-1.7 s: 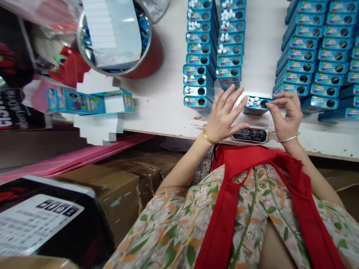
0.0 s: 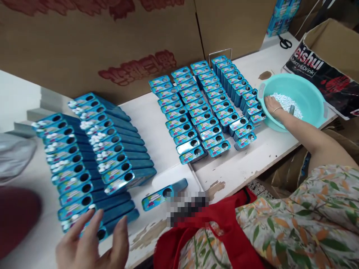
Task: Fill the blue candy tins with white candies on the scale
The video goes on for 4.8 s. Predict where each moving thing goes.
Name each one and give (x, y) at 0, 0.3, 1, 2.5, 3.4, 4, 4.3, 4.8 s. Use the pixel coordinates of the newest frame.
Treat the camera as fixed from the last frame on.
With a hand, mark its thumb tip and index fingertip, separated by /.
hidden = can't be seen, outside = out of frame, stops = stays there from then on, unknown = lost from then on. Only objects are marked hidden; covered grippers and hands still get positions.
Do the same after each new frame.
handful of white candies: hidden hidden hidden hidden (214, 198) (197, 192) (188, 189) (170, 183)

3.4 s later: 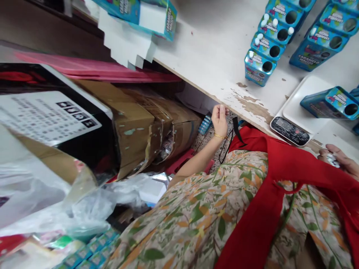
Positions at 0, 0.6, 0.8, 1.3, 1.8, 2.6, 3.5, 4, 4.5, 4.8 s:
handful of white candies: (332, 160) (345, 144) (353, 134) outside outside outside outside outside outside outside
left hand: (221, 106)/(225, 110) (228, 86)/(231, 85) (231, 91)/(232, 89) (228, 93)/(228, 92) (228, 93)/(226, 93) (227, 94)/(225, 94) (226, 94)/(224, 94) (226, 94)/(224, 95) (228, 94)/(227, 95) (269, 134)/(268, 122)

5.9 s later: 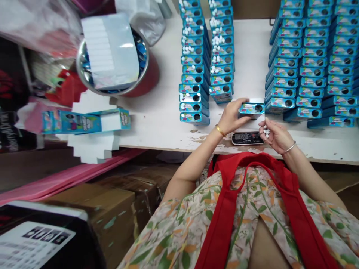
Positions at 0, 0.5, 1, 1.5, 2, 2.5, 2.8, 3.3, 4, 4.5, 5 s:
blue candy tin: (252, 110) (253, 112) (251, 110) (248, 111) (248, 111) (251, 115) (251, 116) (254, 113) (257, 113) (264, 121) (285, 121)
handful of white candies: (266, 132) (268, 134) (265, 132) (260, 132) (258, 132) (258, 135) (260, 135) (261, 135) (263, 135) (268, 136) (282, 146)
left hand: (254, 118)/(250, 99) (248, 122)/(255, 118) (247, 124)/(255, 120) (245, 124)/(253, 123) (245, 123)/(253, 124) (249, 126)/(254, 127) (250, 125)/(253, 125) (253, 124)/(254, 124) (253, 125)/(255, 125) (258, 125)/(260, 117) (281, 124)/(281, 115)
right hand: (266, 119)/(261, 125) (266, 120)/(263, 127) (260, 120)/(260, 126) (256, 122)/(257, 127) (253, 122)/(256, 130) (258, 126)/(257, 129) (259, 129)/(257, 130) (259, 128)/(258, 132) (260, 127)/(259, 132) (270, 127)/(262, 131) (282, 138)/(277, 137)

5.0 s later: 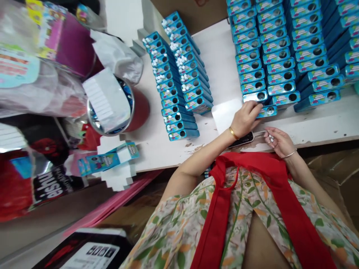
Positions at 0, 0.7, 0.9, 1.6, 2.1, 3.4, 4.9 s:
blue candy tin: (265, 112) (260, 106) stops
blue candy tin: (198, 105) (197, 104) (194, 105) (201, 119) stops
handful of white candies: (271, 138) (251, 132) (245, 130) (253, 137) (243, 130) hidden hidden
left hand: (264, 116)/(263, 106) (203, 105)/(200, 106) (197, 109)/(198, 110) (207, 141)/(199, 128) (220, 147)/(200, 130) (209, 141)/(206, 133) (207, 135)/(210, 129)
right hand: (268, 131)/(266, 129) (246, 125)/(246, 126) (240, 126)/(238, 123) (250, 135)/(247, 135) (234, 133)/(238, 129) (210, 114)/(203, 110) (235, 133)/(239, 130)

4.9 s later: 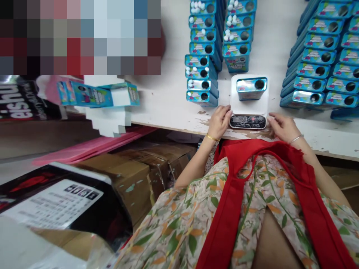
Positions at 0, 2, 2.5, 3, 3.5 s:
left hand: (230, 111)/(231, 106) (221, 122)/(223, 119) stops
right hand: (264, 120)/(264, 118) (302, 72)/(303, 72) (259, 84)/(257, 82) (256, 78)/(259, 77) (273, 81)/(272, 81)

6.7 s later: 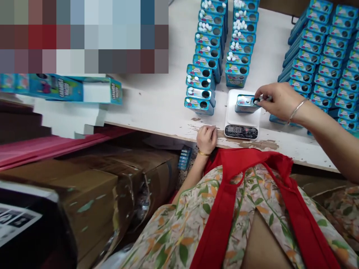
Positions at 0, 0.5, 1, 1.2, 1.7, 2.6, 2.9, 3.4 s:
blue candy tin: (247, 103) (247, 103) (247, 103) (247, 103) (250, 104) (291, 15) stops
blue candy tin: (237, 75) (237, 75) (237, 75) (237, 75) (237, 75) (237, 75) (240, 77) (250, 101)
handful of white candies: (265, 98) (283, 106) (265, 132) (264, 136) (264, 140) (272, 146) stops
left hand: (215, 130)/(217, 128) (216, 130)/(217, 128) (221, 129)/(222, 123) (234, 121)/(233, 107) (255, 114)/(256, 98) (276, 30)/(283, 14) (240, 84)/(236, 78) (249, 102)/(246, 102)
right hand: (257, 103)/(253, 102) (275, 99)/(276, 101) (262, 129)/(261, 127) (262, 130)/(260, 130) (263, 134)/(258, 134) (273, 139)/(267, 142) (273, 138)/(267, 141) (270, 145)/(267, 144)

